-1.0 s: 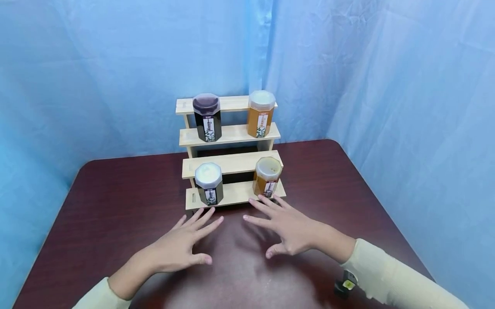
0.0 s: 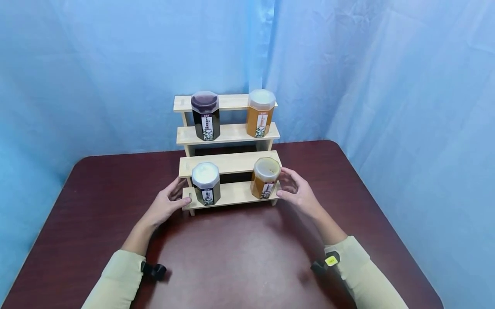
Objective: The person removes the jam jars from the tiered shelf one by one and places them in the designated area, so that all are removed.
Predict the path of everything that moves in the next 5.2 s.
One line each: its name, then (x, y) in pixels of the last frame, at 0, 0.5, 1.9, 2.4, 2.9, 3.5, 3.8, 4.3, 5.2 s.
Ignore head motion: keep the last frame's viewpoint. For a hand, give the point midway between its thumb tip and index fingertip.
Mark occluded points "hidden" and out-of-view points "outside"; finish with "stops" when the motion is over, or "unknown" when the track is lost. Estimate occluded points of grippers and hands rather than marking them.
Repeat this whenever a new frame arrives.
orange jam jar with yellowish lid: (265, 178) (265, 178) (274, 178) (293, 175) (300, 159) (292, 148) (290, 145) (287, 146) (283, 150)
right hand: (282, 180) (276, 180) (276, 178) (295, 174) (304, 158) (296, 147) (295, 144) (292, 146) (295, 113)

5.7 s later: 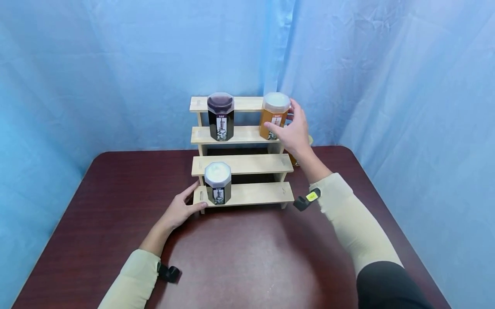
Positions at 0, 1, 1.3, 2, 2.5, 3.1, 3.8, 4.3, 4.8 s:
orange jam jar with white lid: (274, 116) (287, 116) (308, 116) (334, 123) (335, 130) (330, 142) stops
right hand: (280, 111) (291, 110) (312, 109) (338, 117) (339, 125) (334, 137) (331, 142) (338, 141) (321, 112)

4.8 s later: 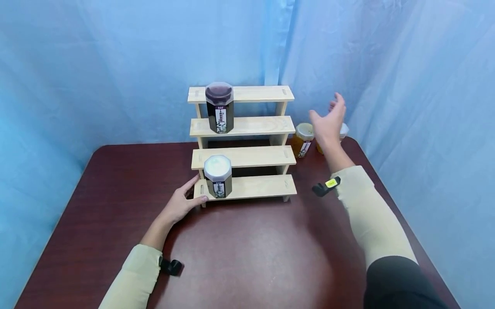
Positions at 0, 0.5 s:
right hand: (326, 103) (269, 102)

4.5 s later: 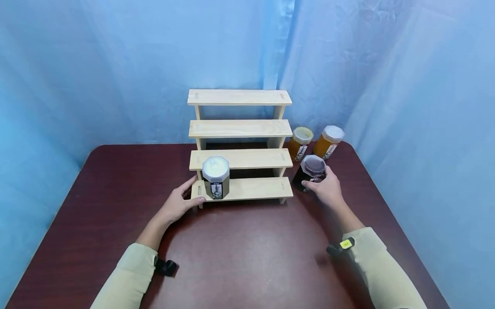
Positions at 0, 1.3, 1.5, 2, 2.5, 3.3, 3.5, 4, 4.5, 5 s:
dark jam jar with white lid: (217, 178) (217, 178) (216, 177) (222, 177) (268, 164) (358, 154) (354, 161) (345, 168) (343, 170) (342, 172)
right hand: (313, 173) (226, 177) (222, 177) (227, 176) (272, 162) (362, 149) (359, 157) (350, 165) (348, 168) (358, 161)

